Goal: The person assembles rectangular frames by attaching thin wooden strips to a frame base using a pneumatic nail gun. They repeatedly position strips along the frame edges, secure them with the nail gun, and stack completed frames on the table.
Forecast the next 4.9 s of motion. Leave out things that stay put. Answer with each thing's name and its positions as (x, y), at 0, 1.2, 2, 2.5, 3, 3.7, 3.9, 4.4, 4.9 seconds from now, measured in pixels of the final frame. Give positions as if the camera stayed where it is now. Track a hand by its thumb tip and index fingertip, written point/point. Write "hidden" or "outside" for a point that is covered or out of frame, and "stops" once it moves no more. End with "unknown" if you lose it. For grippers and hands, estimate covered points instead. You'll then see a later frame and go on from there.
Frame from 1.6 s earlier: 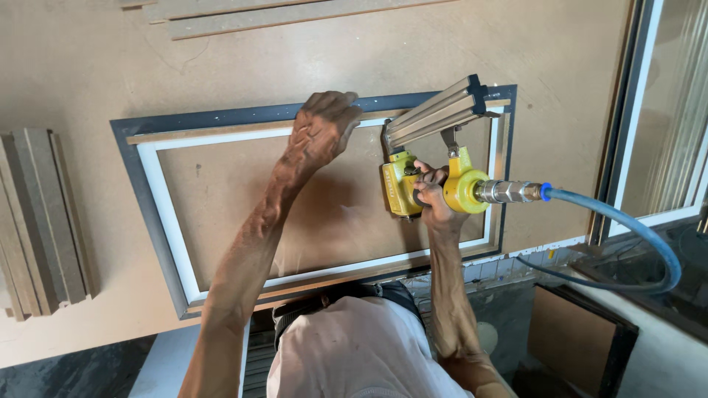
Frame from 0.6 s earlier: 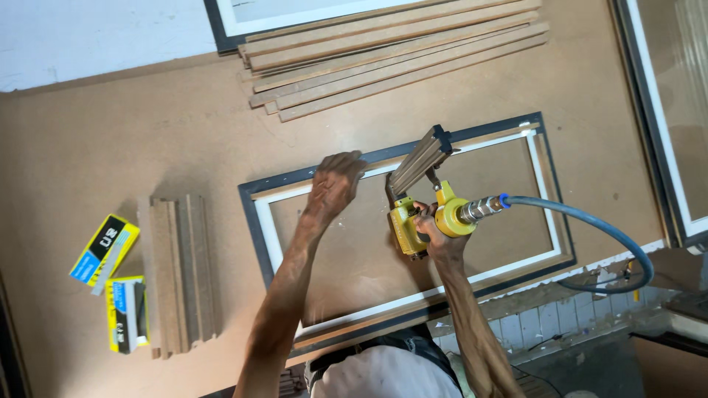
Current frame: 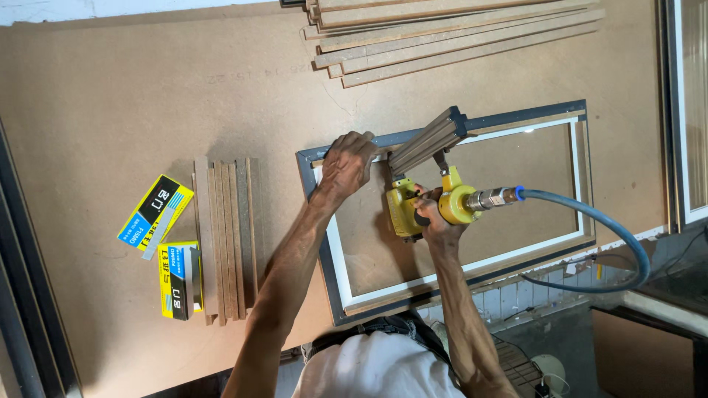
yellow pneumatic nail gun: (429, 188) (415, 181) (393, 174) (396, 176) (363, 158) (357, 157) (363, 179) (361, 231) (366, 228)
short wooden strip: (250, 232) (250, 232) (258, 252) (313, 236) (312, 226) (312, 225) (312, 228) (306, 236) (306, 234)
left hand: (365, 156)/(372, 148) (289, 223)/(276, 212) (253, 246)/(236, 238) (301, 224)/(298, 220) (308, 214)/(293, 210) (310, 214)/(301, 210) (310, 217)/(303, 211) (317, 257)/(306, 249) (314, 253)/(307, 251)
right hand: (424, 202)/(434, 195) (408, 184)/(417, 172) (388, 176)/(392, 165) (392, 178)/(397, 173) (369, 162)/(377, 163) (365, 156)/(374, 156) (376, 179)/(388, 178) (373, 225)/(385, 225) (380, 222)/(387, 222)

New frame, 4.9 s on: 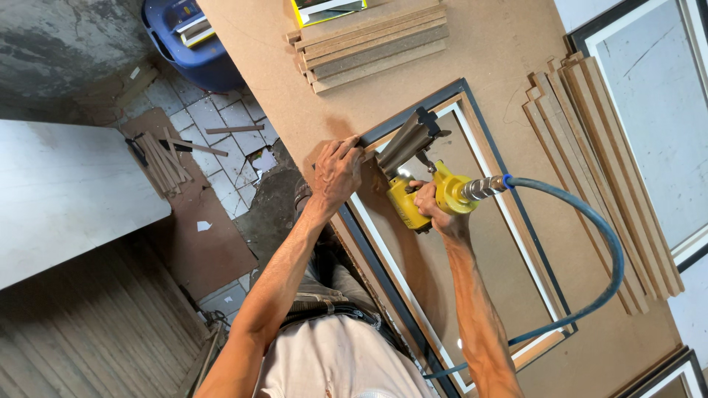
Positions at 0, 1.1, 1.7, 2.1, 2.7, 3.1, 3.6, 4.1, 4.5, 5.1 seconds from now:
yellow pneumatic nail gun: (424, 182) outside outside stops
black and white glazed frame: (442, 243) (417, 196) (456, 154) outside outside outside outside hidden hidden hidden
black and white glazed frame: (658, 133) (658, 133) (658, 133) (658, 133) (658, 133) (658, 133) (658, 133) (657, 149) outside outside
left hand: (358, 156)/(359, 149) (316, 64)/(311, 58) (344, 74)/(360, 11) outside outside outside (558, 85)/(566, 71) (582, 36)/(576, 21) (612, 20)/(596, 25) outside
right hand: (422, 199)/(427, 204) outside (460, 295)/(449, 274) outside outside (538, 90)/(531, 99) (651, 265)/(651, 267) (672, 264)/(672, 268) (702, 278)/(690, 287) outside

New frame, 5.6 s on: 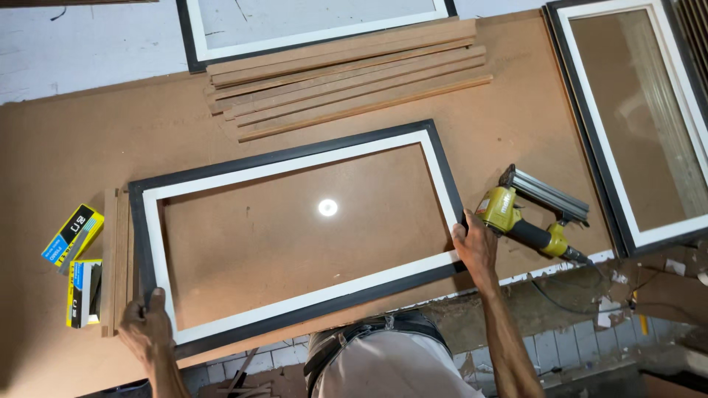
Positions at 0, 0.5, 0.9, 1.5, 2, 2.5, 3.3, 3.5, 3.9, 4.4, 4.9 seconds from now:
yellow pneumatic nail gun: (529, 216) (529, 216) (547, 222) (571, 225) (570, 229) (571, 226) (556, 216) (524, 186) (460, 158) (456, 155) (415, 167)
black and white glazed frame: (299, 234) (309, 224) (330, 220) stops
long wooden strip: (365, 109) (365, 109) (365, 109) (365, 111) (316, 159) (318, 156) (323, 157) (319, 160) (317, 165) (312, 168) (317, 165)
left hand: (158, 293)/(156, 302) (184, 287)/(177, 296) (206, 279)/(193, 285) (375, 109)/(375, 102) (327, 162)/(329, 150) (327, 160)/(329, 149) (377, 148)/(378, 143) (375, 150)/(376, 145) (373, 152)/(377, 147) (373, 152)/(378, 152) (366, 153)/(369, 149)
right hand: (457, 223)/(465, 209) (537, 239)/(536, 237) (570, 227)/(578, 221) (565, 234)/(576, 237) (566, 235)/(578, 238) (563, 237)/(575, 233) (555, 235)/(564, 235) (526, 212)/(532, 212) (469, 179)/(474, 169) (468, 177)/(474, 168) (426, 194)/(432, 185)

